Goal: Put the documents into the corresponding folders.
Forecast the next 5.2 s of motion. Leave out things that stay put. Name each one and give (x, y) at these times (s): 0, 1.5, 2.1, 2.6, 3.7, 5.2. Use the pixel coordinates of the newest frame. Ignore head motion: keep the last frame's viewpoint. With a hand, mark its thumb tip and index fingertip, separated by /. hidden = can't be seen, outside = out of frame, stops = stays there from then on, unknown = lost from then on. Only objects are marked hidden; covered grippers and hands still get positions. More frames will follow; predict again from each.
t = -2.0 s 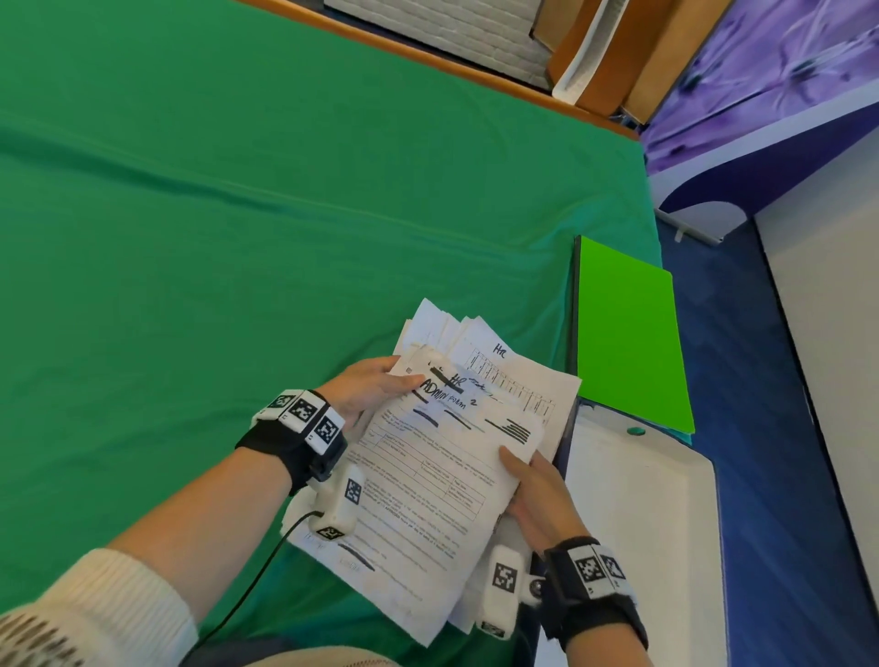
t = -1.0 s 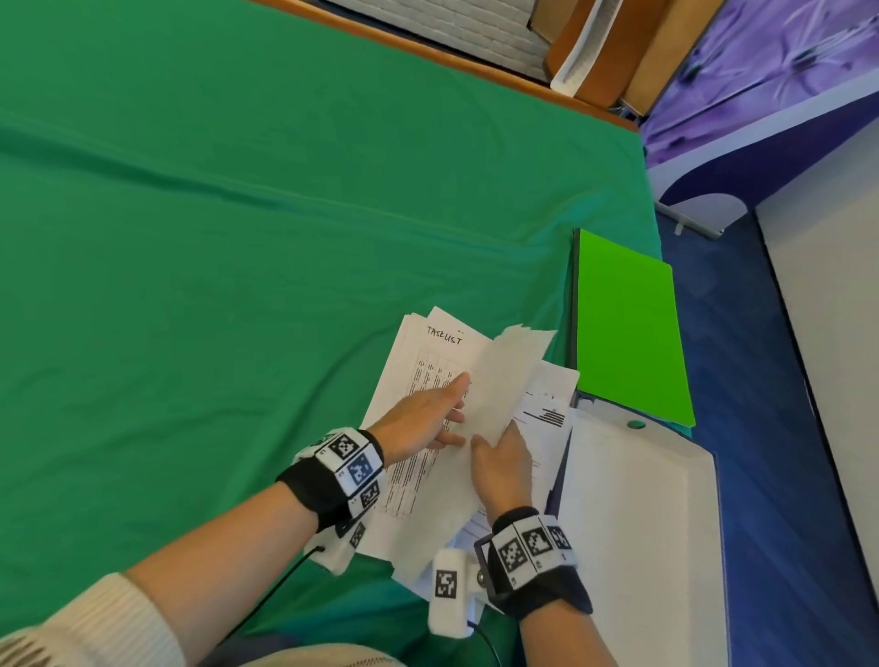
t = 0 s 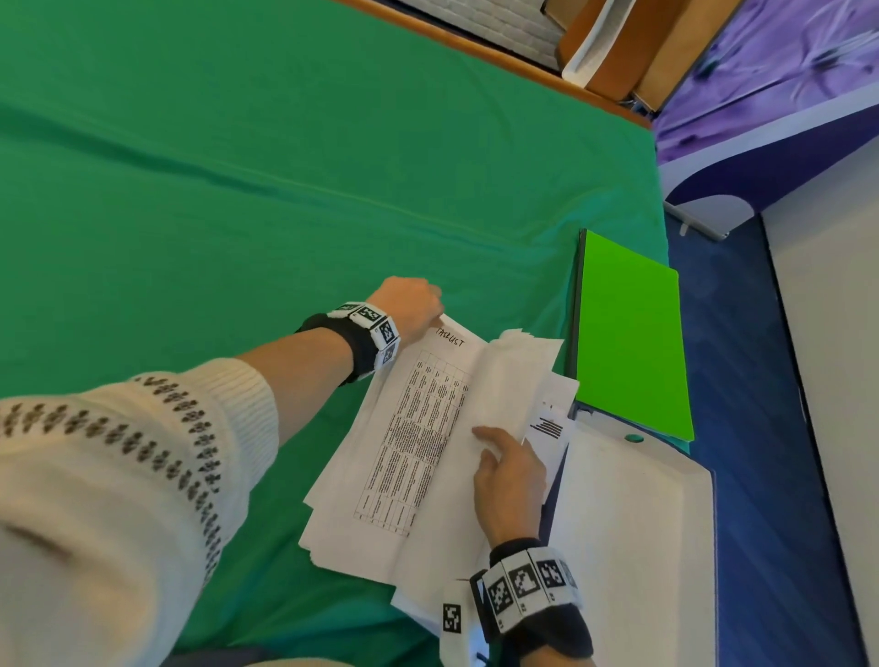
stack of printed documents: (439, 465) (441, 462) (443, 470) (445, 476) (444, 468) (463, 433)
printed table sheet headed HR: hidden (416, 445) (420, 445) hidden hidden (386, 483)
left hand: (442, 316)/(430, 314) (424, 332)/(419, 320) (463, 344)/(447, 336) (456, 411)/(463, 414) (449, 349)/(435, 353) (408, 339)/(402, 348)
right hand: (489, 451)/(476, 426) (492, 446)/(485, 466) (490, 451)/(495, 462) (489, 454)/(479, 433) (481, 434)/(483, 439) (424, 442)/(450, 440)

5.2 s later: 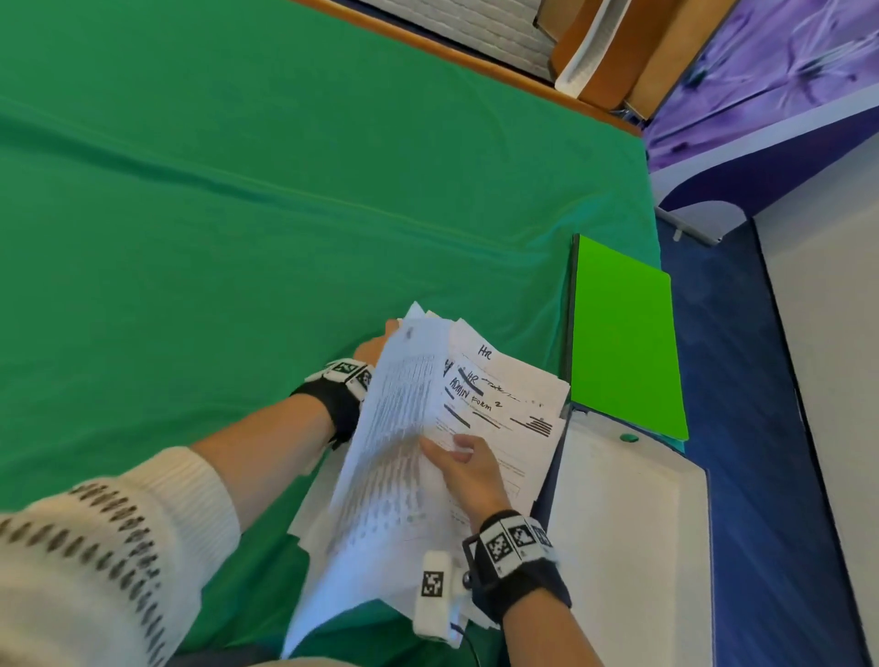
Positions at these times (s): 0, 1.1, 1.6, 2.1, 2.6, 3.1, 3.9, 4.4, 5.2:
stack of printed documents: (460, 433) (435, 485) (416, 488) (425, 484) (430, 477) (423, 480) (436, 469) stops
printed table sheet headed HR: (385, 481) (661, 303) (546, 378) (528, 375) (529, 385) (505, 380) hidden hidden hidden
left hand: (405, 342)/(399, 351) (438, 382)/(436, 351) (407, 393)/(422, 386) (436, 369)/(430, 357) (432, 367)/(433, 363) (437, 378)/(430, 366) (434, 363)/(452, 382) (420, 363)/(413, 331) (427, 299)/(419, 306)
right hand: (422, 442)/(447, 440) (710, 389)/(716, 392) (604, 422)/(606, 420) (550, 461)/(547, 464) (533, 484)/(540, 488) (494, 450)/(518, 444) (459, 400)/(470, 404) (492, 451)/(491, 436) (497, 446)/(501, 434)

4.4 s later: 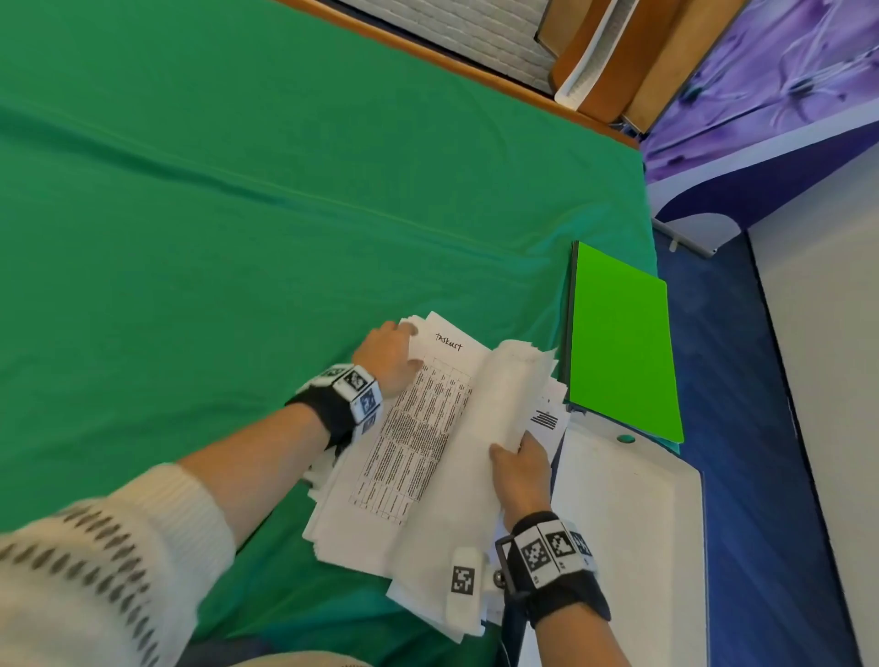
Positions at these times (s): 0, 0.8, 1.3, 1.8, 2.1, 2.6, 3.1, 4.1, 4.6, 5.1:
left hand: (424, 361)/(417, 330) (432, 299)/(424, 306) (428, 360)/(413, 392) (459, 431)/(457, 435) (385, 432)/(358, 413) (377, 416)/(365, 417) (446, 423)/(436, 436) (391, 395)/(370, 390) (412, 376)/(398, 394) (435, 421)/(441, 412)
right hand: (493, 448)/(492, 433) (498, 443)/(502, 432) (507, 442)/(547, 387) (468, 424)/(471, 431) (488, 450)/(494, 436) (484, 447)/(491, 434) (483, 435)/(464, 436) (494, 452)/(472, 438) (481, 443)/(470, 436) (473, 426)/(469, 445)

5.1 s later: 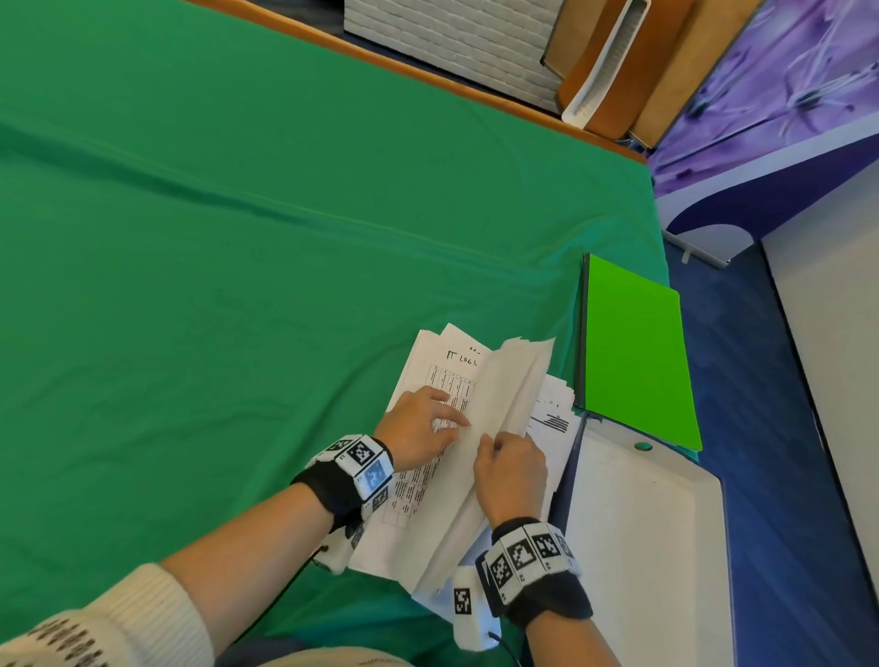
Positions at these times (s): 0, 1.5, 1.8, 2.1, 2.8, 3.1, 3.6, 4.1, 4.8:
left hand: (455, 427)/(461, 419) (457, 430)/(465, 440) (414, 435)/(380, 424) (406, 420)/(384, 425) (451, 413)/(457, 408) (412, 347)/(426, 336) (452, 332)/(441, 328) (458, 399)/(467, 428) (425, 344)/(417, 337)
right hand: (492, 431)/(488, 450) (481, 415)/(487, 445) (507, 429)/(514, 443) (508, 428)/(513, 446) (503, 428)/(510, 444) (515, 431)/(515, 452) (509, 423)/(511, 443) (497, 412)/(491, 457) (506, 428)/(507, 450)

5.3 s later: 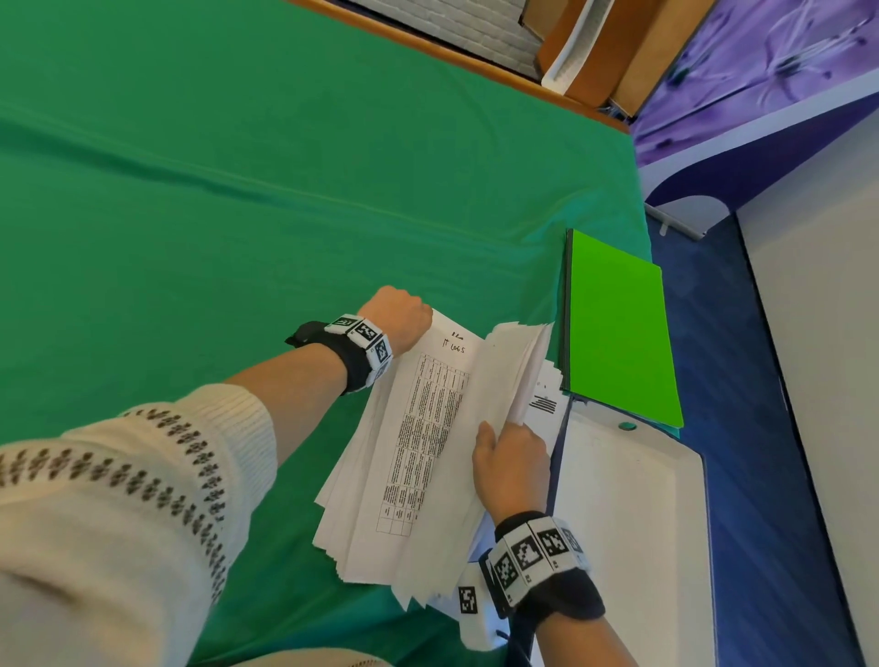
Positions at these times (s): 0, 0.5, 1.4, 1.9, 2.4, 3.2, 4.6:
left hand: (408, 314)/(407, 321) (447, 383)/(463, 416) (407, 324)/(400, 328) (442, 326)/(425, 334) (406, 391)/(393, 410) (457, 379)/(434, 401) (395, 366)/(382, 365)
right hand: (489, 417)/(492, 435) (473, 404)/(475, 444) (500, 422)/(499, 447) (491, 418)/(494, 439) (490, 419)/(493, 441) (477, 423)/(489, 436) (500, 429)/(497, 440)

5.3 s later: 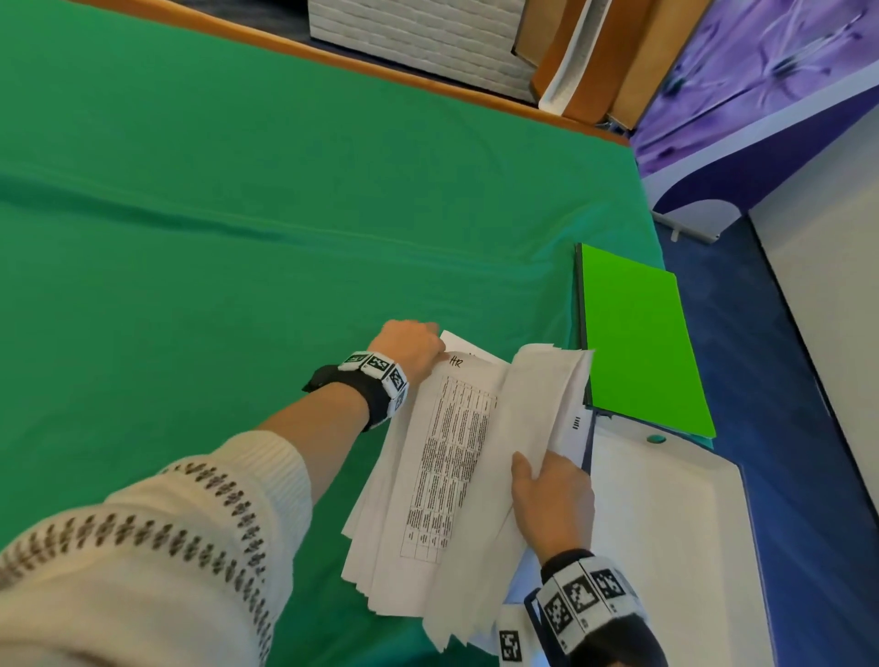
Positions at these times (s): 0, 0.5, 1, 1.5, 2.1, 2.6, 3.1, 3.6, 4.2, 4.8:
left hand: (452, 349)/(431, 353) (463, 432)/(441, 438) (485, 455)/(482, 466) (429, 365)/(429, 349) (431, 354)/(429, 348) (463, 346)/(445, 350) (483, 410)/(492, 428) (433, 361)/(430, 353) (449, 394)/(437, 407) (489, 389)/(486, 419)
right hand: (521, 448)/(524, 465) (519, 455)/(531, 453) (493, 427)/(491, 449) (506, 435)/(507, 452) (517, 440)/(519, 459) (508, 436)/(513, 452) (492, 417)/(496, 454) (518, 434)/(523, 446) (514, 436)/(517, 454) (492, 420)/(516, 438)

